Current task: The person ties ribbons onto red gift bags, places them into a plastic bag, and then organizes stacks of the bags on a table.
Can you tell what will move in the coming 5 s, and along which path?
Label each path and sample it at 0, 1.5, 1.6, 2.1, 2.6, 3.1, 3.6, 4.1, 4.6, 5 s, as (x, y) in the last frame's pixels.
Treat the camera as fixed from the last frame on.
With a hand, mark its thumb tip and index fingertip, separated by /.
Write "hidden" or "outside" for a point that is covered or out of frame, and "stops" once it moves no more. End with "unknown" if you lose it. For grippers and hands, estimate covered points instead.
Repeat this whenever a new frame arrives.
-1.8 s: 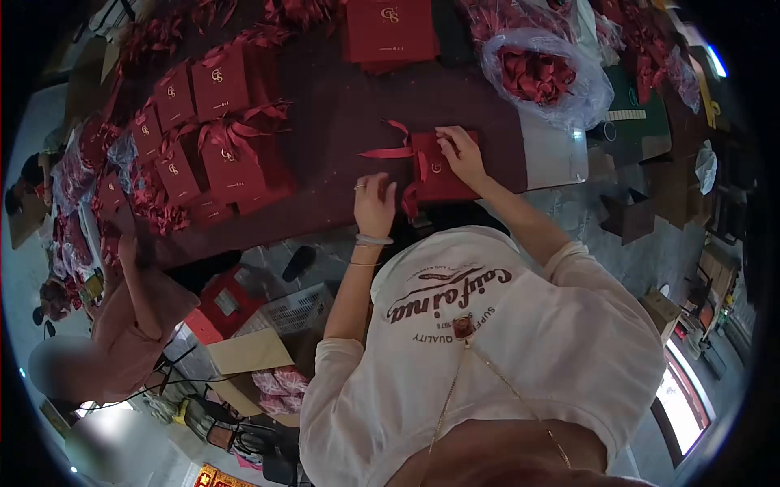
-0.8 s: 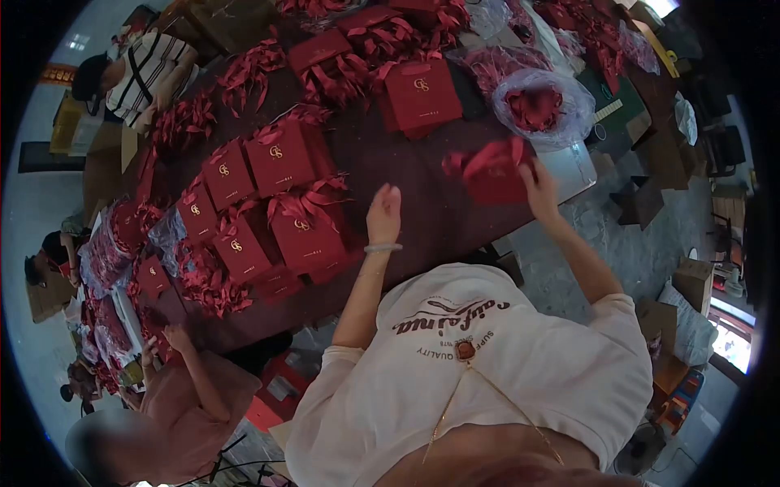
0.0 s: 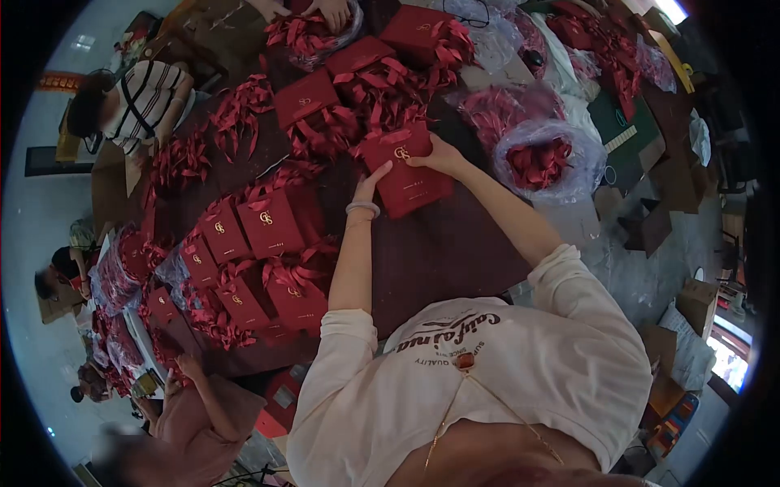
stack of red gift bags: (408, 174) (438, 266) (436, 274) (415, 287) (419, 279) (429, 285) stops
left hand: (389, 162)/(373, 164) (435, 293)/(429, 250) (433, 294)/(424, 250) (360, 292)/(362, 262) (361, 286)/(371, 258) (378, 268)/(390, 248) (389, 298)/(372, 268) (363, 295)/(359, 270) (435, 348)/(423, 322) (414, 324)/(356, 298)
right hand: (408, 163)/(419, 135) (471, 268)/(482, 214) (454, 299)/(454, 235) (451, 301)/(444, 240) (445, 297)/(456, 235) (452, 307)/(448, 269) (452, 313)/(451, 255) (456, 314)/(447, 261) (451, 315)/(444, 264) (450, 308)/(443, 276)

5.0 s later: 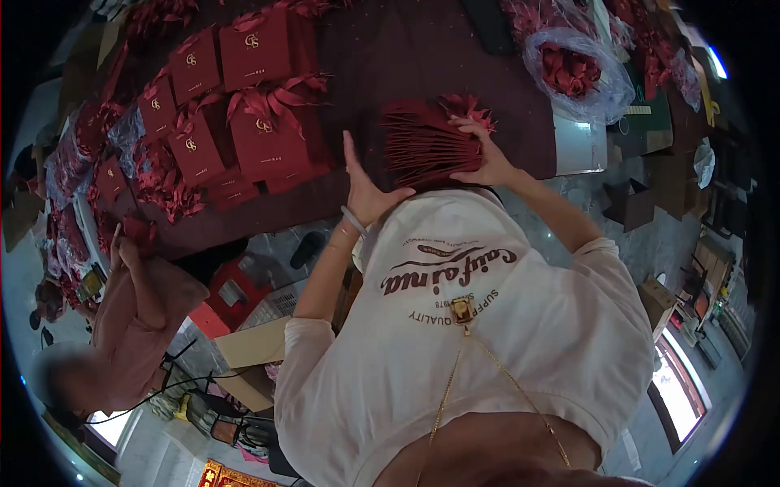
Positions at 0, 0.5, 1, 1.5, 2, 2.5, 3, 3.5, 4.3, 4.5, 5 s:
stack of red gift bags: (430, 146) (438, 154) (444, 148) (417, 129) (416, 126) (403, 125) (418, 122) stops
clear plastic bag: hidden hidden hidden hidden hidden hidden hidden hidden (619, 80) (599, 72) (600, 69)
left hand: (408, 185)/(345, 134) (431, 180)/(391, 122) (428, 166)/(414, 128) (414, 146)/(404, 127) (420, 143)/(421, 141) (399, 145)/(391, 121) (406, 118)/(392, 88) (407, 119)/(392, 90) (442, 82)/(414, 67) (456, 64)/(426, 52) (471, 70)/(437, 63)
right hand: (454, 176)/(457, 130) (455, 186)/(470, 128) (456, 170)/(473, 130) (434, 111)/(449, 65) (431, 129)/(442, 129) (417, 119)/(450, 105) (416, 114)/(423, 83) (416, 117)/(426, 84) (625, 99)/(624, 100) (598, 85)/(601, 85) (610, 71)/(612, 75)

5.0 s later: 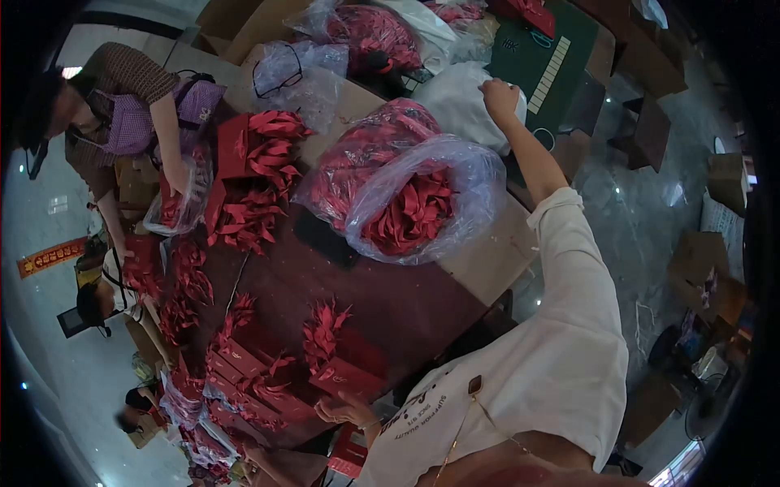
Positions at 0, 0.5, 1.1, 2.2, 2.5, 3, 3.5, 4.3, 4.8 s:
clear plastic bag: (469, 103) (370, 48) (252, 415) (275, 474) (286, 485) outside (199, 434) (215, 377) (234, 388)
left hand: (316, 352)/(308, 345) (309, 408)/(310, 388) (242, 468)/(231, 455) (294, 485)/(288, 480) outside outside (207, 454)/(199, 455) (195, 389)/(200, 381) (212, 392)/(206, 384)
right hand: (480, 88)/(486, 88) (437, 23)/(438, 38) (330, 465)/(326, 459) (291, 475)/(292, 471) (272, 484)/(270, 483) outside (199, 433)/(197, 429) (250, 415)/(233, 398) (254, 413)/(225, 393)

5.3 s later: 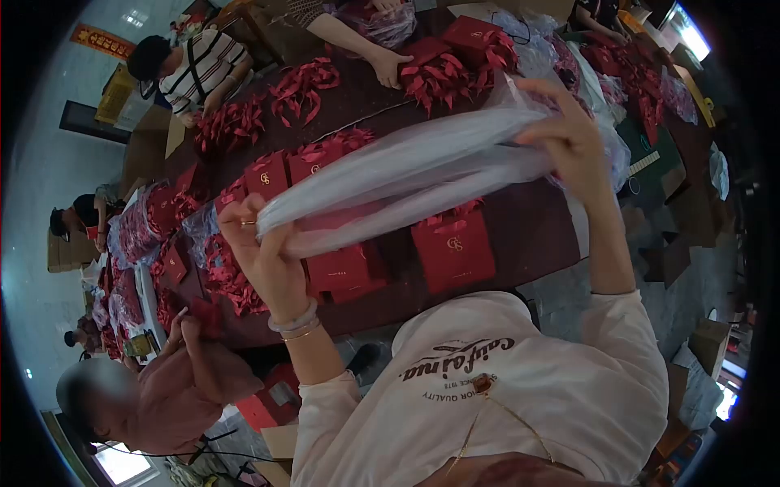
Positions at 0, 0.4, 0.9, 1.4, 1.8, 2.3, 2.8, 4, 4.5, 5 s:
stack of red gift bags: (453, 247) (453, 247) (453, 247) (454, 245) (461, 258) (547, 226) (570, 235) (456, 215) (429, 209) (477, 207)
clear plastic bag: (402, 174) (436, 210) (264, 195) (311, 316) (344, 366) (388, 257) (457, 217) (414, 214) (391, 182) (424, 223)
left hand: (287, 222)/(246, 206) (307, 276)/(265, 237) (239, 273)/(162, 281) (287, 398)/(227, 393) (326, 423)/(274, 411) (349, 315)/(276, 280) (430, 249)/(424, 212) (402, 253)/(396, 223) (421, 245)/(370, 206) (408, 251)/(389, 216)
right hand: (534, 141)/(528, 118) (548, 227)/(572, 130) (491, 182)/(473, 115) (457, 242)/(433, 211) (465, 260)/(450, 227) (553, 229)/(551, 216) (582, 242)/(582, 247) (465, 236)/(461, 217) (441, 198)/(440, 193) (487, 201)/(489, 199)

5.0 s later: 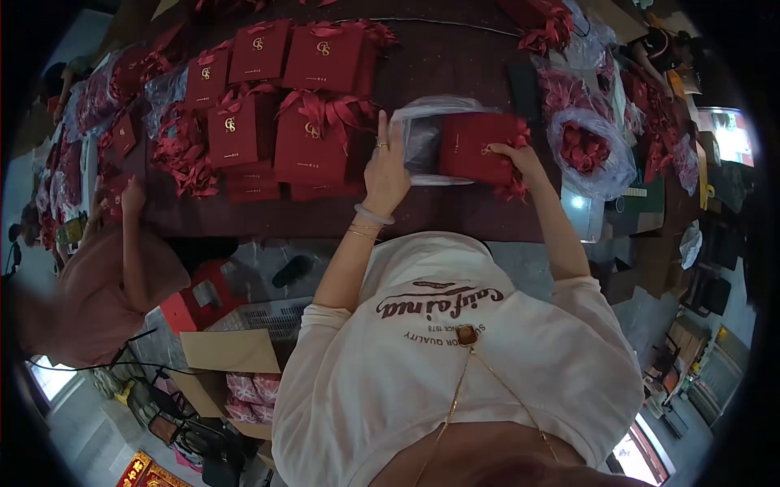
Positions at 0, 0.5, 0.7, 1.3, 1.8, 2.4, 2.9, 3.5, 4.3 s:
stack of red gift bags: (479, 149) (488, 168) (487, 168) (480, 170) (471, 164) (440, 168) (433, 165) (427, 166) (434, 165)
clear plastic bag: (429, 140) (433, 150) (433, 152) (420, 157) (412, 161) (400, 164) (406, 163) (414, 163) (414, 163)
left hand: (399, 163)/(394, 118) (413, 151)/(412, 139) (411, 158)/(409, 141) (422, 181)/(420, 170) (425, 195)/(426, 179) (395, 213)/(393, 211) (398, 170)/(391, 171) (419, 174)/(399, 160) (435, 188)/(431, 161)
right hand: (493, 146)/(493, 146) (501, 169)/(501, 165) (499, 172)/(500, 168) (499, 163)/(493, 159) (487, 156)/(481, 146) (454, 164)/(452, 162) (448, 160)/(445, 156) (436, 155)/(456, 152) (438, 159)/(474, 153)

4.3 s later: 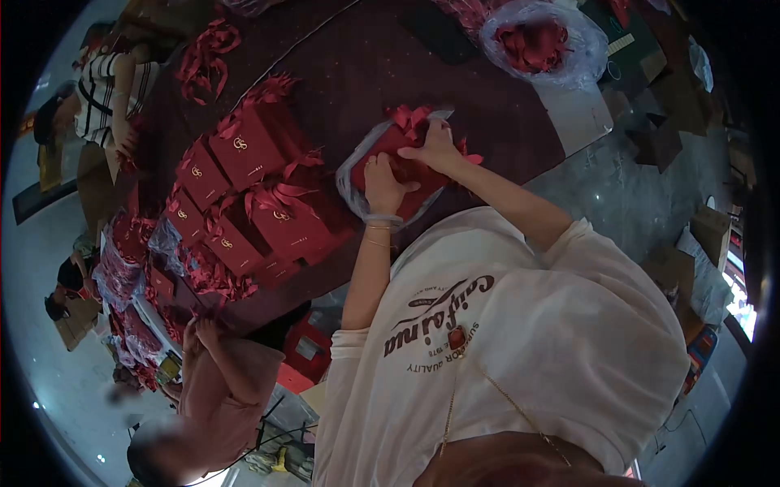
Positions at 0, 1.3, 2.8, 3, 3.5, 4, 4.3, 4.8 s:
stack of red gift bags: (400, 167) (409, 163) (414, 154) (411, 156) (415, 155) (408, 166) (404, 176) (393, 180)
clear plastic bag: (388, 168) (406, 155) (421, 148) (416, 153) (416, 153) (414, 163) (407, 180) (398, 173)
left hand: (414, 187)/(393, 167) (420, 182)/(404, 146) (418, 184)/(389, 155) (420, 184)/(388, 154) (420, 182)/(387, 153) (419, 215)/(405, 197) (385, 239)/(386, 231) (388, 203)/(355, 181)
right hand: (398, 161)/(432, 125) (459, 145)/(455, 135) (441, 124)/(424, 107) (401, 145)/(396, 129) (445, 141)/(443, 123) (412, 162)/(397, 147) (411, 169)/(393, 158) (413, 170)/(390, 157)

